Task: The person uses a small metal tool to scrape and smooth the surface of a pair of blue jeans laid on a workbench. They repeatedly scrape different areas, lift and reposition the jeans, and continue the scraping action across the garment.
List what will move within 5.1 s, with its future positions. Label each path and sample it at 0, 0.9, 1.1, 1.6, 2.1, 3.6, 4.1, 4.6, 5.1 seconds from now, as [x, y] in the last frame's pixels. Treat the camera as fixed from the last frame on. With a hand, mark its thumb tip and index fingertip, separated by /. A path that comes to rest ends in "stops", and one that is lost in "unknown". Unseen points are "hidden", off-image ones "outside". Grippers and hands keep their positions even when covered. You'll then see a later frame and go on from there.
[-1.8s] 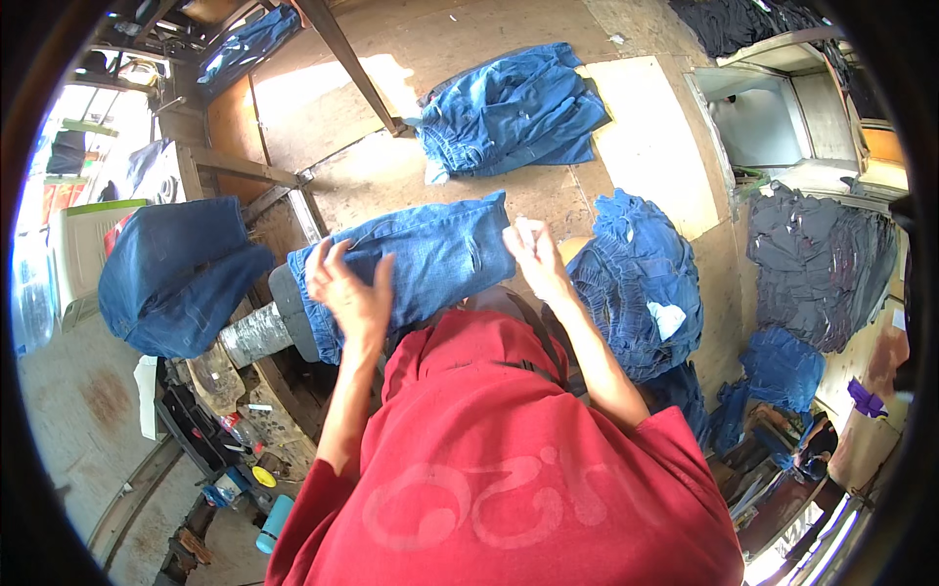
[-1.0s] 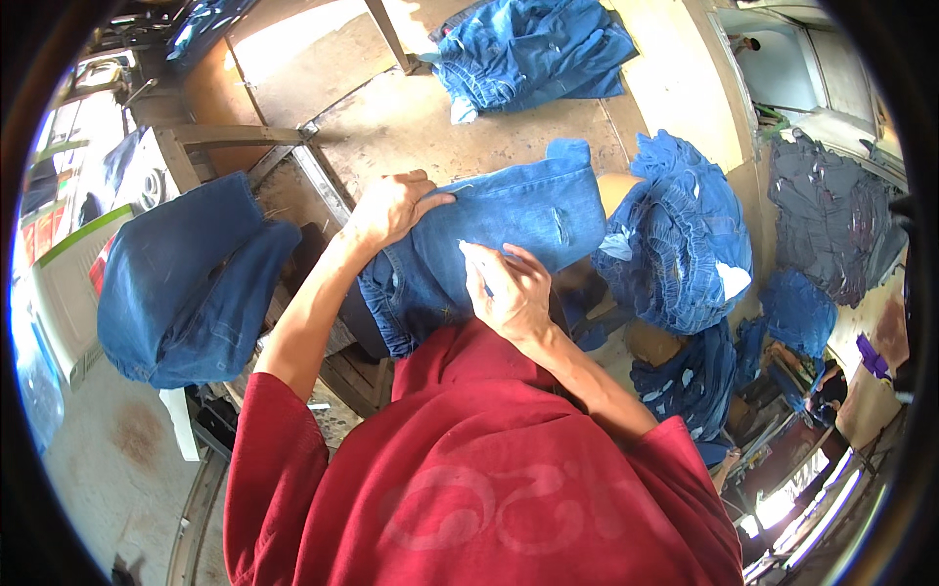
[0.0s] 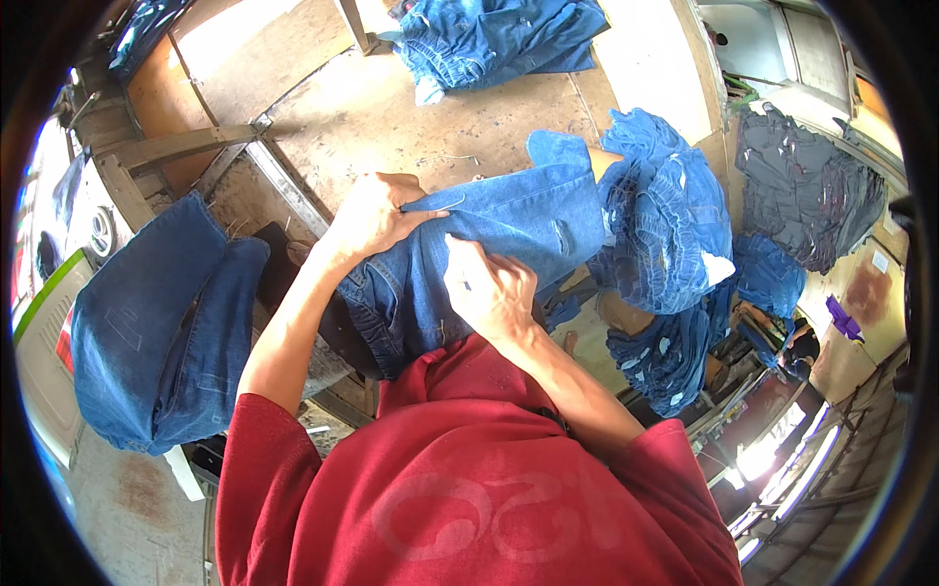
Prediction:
blue denim jeans: [484, 223] [485, 230] [484, 221] [481, 242] [481, 241] [460, 236] [456, 224] [456, 227] [475, 213]
small metal blade tool: [448, 237] [463, 252] [455, 235] [468, 276] [457, 270] [471, 245] [463, 237] [488, 231] [472, 230]
left hand: [441, 220]/[421, 207] [441, 218]/[418, 207] [443, 215]/[424, 205] [442, 214]/[421, 206] [442, 212]/[423, 201] [438, 277]/[433, 262] [432, 273]/[429, 268] [431, 271]/[426, 267] [436, 281]/[427, 274]
right hand: [458, 261]/[456, 247] [471, 277]/[468, 260] [463, 255]/[459, 241] [474, 295]/[472, 279] [467, 292]/[462, 279] [478, 248]/[481, 239] [450, 262]/[456, 250] [461, 255]/[461, 254] [448, 249]/[453, 243]

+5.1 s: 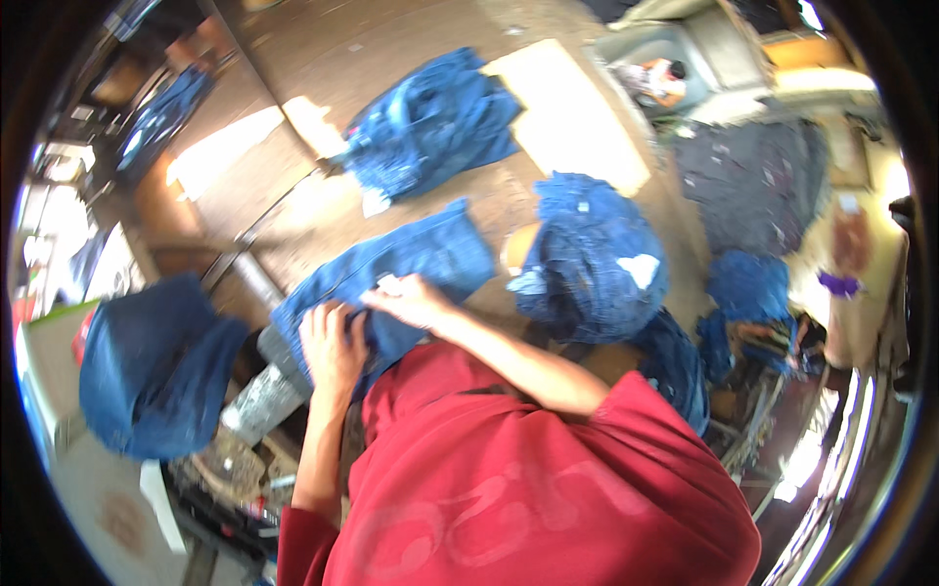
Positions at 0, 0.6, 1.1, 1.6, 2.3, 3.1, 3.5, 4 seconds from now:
blue denim jeans: [381, 264] [386, 261] [369, 272] [369, 277] [375, 285] stops
small metal blade tool: [387, 283] [379, 287] [383, 287] [383, 286] [406, 283] hidden hidden [402, 296]
left hand: [356, 317]/[346, 308] [359, 314]/[355, 313] [357, 311]/[352, 312] [366, 319]/[360, 315] [394, 312]/[390, 310] [391, 325]/[382, 312] [386, 321]/[387, 321] [382, 325]/[383, 319]
right hand: [368, 297]/[377, 297] [370, 306]/[376, 299] [371, 301]/[376, 301] [374, 298]/[384, 305] [396, 292]/[416, 298] [385, 312]/[398, 300] [390, 307]/[398, 292] [395, 320]/[397, 320]

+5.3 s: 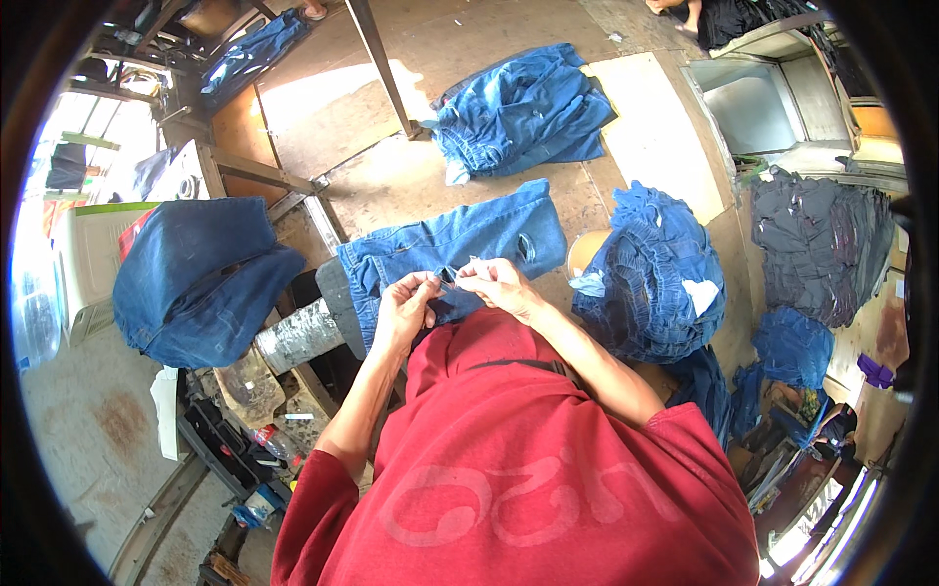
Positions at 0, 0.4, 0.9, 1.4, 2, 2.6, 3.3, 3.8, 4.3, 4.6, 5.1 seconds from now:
small metal blade tool: [474, 261] [469, 265] [464, 269] [462, 271] stops

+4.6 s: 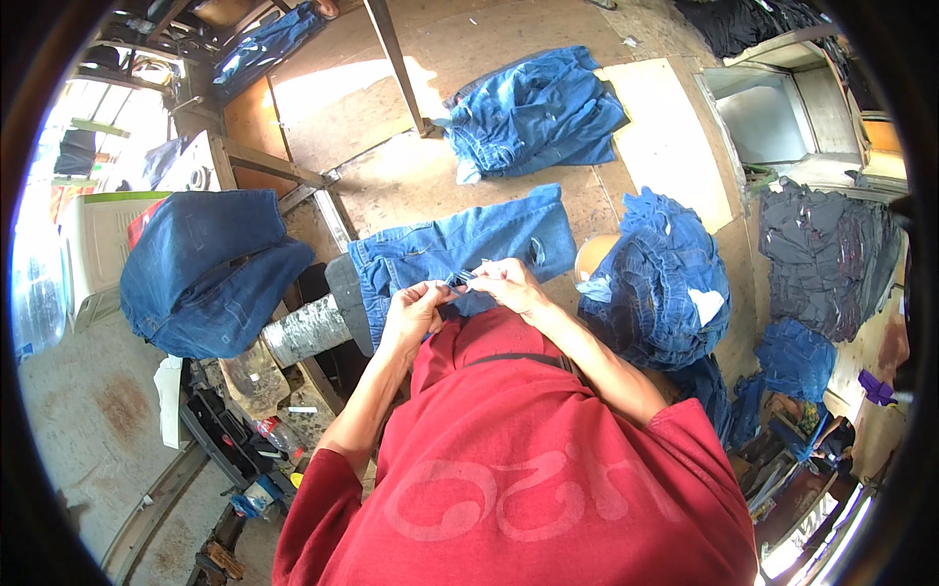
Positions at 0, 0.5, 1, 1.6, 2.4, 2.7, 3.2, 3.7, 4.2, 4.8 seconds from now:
blue denim jeans: [450, 251] [450, 251] [450, 252] [447, 255] [451, 259] [452, 257] [452, 276] [453, 271] [469, 257] [474, 250]
small metal blade tool: [467, 272] [466, 273] [471, 274] [472, 253] [478, 251] [483, 244] [464, 248] [465, 242] hidden hidden
left hand: [445, 284]/[451, 291] [442, 284]/[449, 293] [443, 285]/[449, 291] [469, 308]/[465, 282] [474, 322]/[451, 289] [477, 327]/[451, 295] [429, 258]/[411, 221] [427, 255]/[405, 216] [438, 249]/[424, 221] [452, 278]/[437, 223]
right hand: [467, 284]/[470, 291] [467, 284]/[469, 288] [470, 287]/[471, 289] [464, 268]/[471, 273] [471, 283]/[477, 286] [471, 277]/[479, 275] [460, 256]/[466, 249] [459, 254]/[468, 246] [532, 212]/[539, 204] [526, 258]/[531, 238]

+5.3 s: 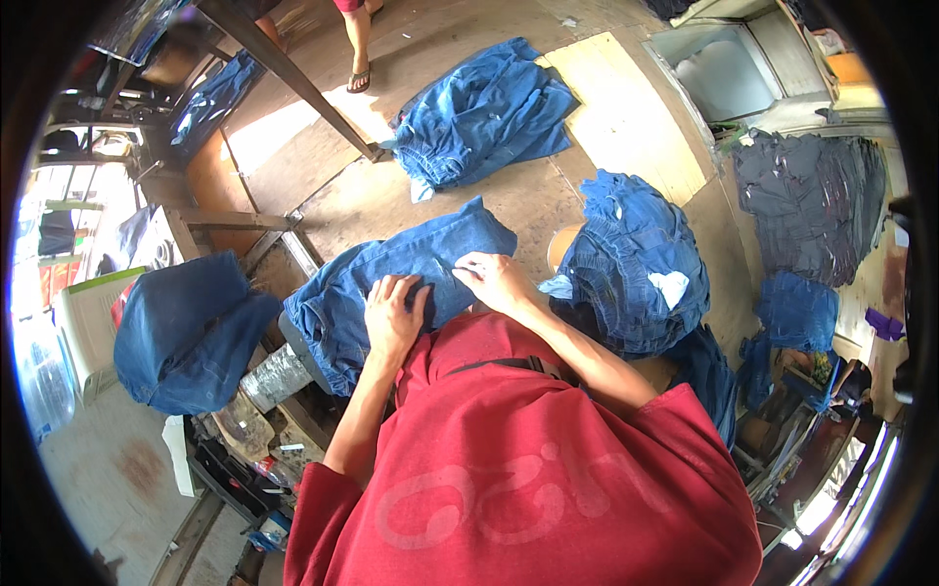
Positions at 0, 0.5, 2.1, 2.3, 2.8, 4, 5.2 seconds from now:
blue denim jeans: [399, 264] [390, 262] [391, 285] stops
left hand: [423, 290]/[415, 282] [443, 288]/[440, 276] [462, 280]/[465, 290] [448, 281]/[457, 284] [455, 287]/[455, 283] [451, 275]/[454, 290] [425, 259]/[456, 277]
right hand: [455, 275]/[461, 268] [453, 281]/[462, 280] [467, 263]/[478, 277] [468, 261]/[480, 273] [468, 282]/[471, 285] [488, 280]/[475, 271] [485, 270]/[475, 261]

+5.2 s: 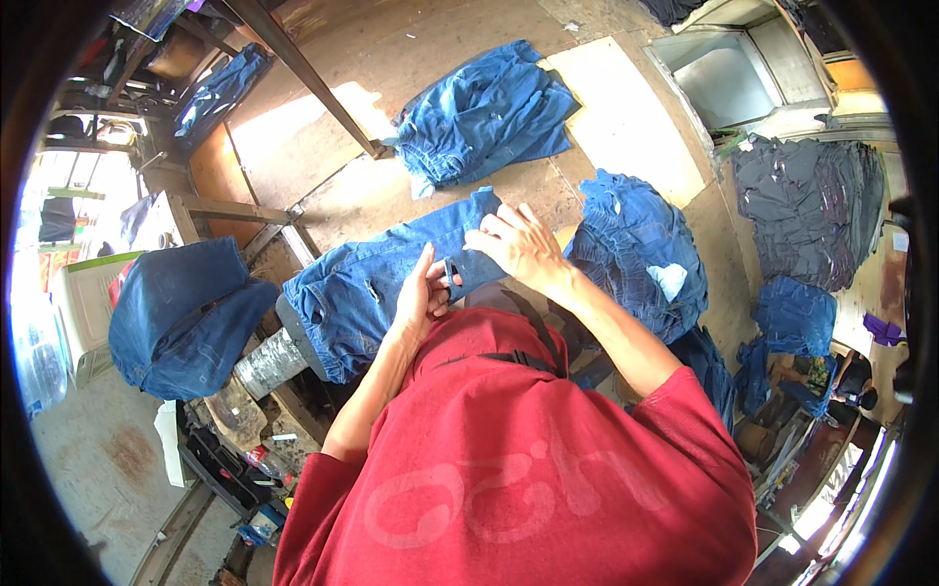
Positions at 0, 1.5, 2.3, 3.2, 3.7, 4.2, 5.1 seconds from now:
small metal blade tool: [472, 234] [479, 258] [478, 256] [469, 263] stops
left hand: [425, 245]/[456, 264] [460, 270]/[461, 280] [459, 275]/[458, 282] [459, 287]/[460, 276] [462, 291]/[461, 271] [447, 275]/[453, 284] [445, 277]/[452, 290]
right hand: [485, 255]/[475, 247] [467, 265]/[497, 279] [471, 260]/[496, 272] [480, 259]/[479, 254] [464, 275]/[482, 283] [471, 271]/[474, 276] [471, 273]/[472, 277]

